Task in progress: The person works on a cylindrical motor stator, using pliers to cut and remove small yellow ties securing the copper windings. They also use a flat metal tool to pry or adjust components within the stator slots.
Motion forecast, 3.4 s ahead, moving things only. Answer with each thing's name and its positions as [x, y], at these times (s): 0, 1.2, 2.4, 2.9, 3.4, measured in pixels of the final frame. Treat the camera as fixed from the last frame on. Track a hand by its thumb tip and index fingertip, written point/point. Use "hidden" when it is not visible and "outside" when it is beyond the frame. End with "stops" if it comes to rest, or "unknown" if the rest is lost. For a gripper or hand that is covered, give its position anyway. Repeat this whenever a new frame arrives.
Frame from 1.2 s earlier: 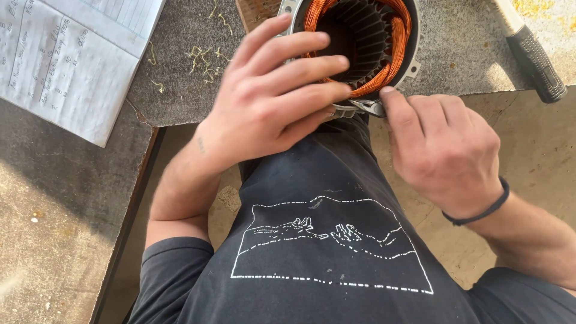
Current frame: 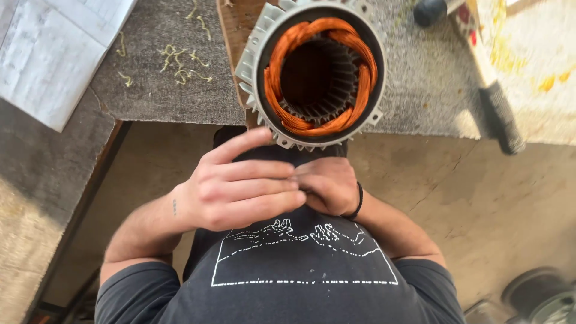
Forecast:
motor stator with copper windings: [317, 74] [304, 82] [309, 86] [309, 90] [313, 102]
left hand: [288, 199]/[301, 193] [293, 58]/outside [304, 76]/outside [298, 64]/[303, 19] [301, 76]/[302, 31]
right hand: [294, 190]/[296, 178] [321, 62]/[317, 27] [332, 68]/[330, 4] [320, 61]/[325, 2] [336, 83]/[341, 24]

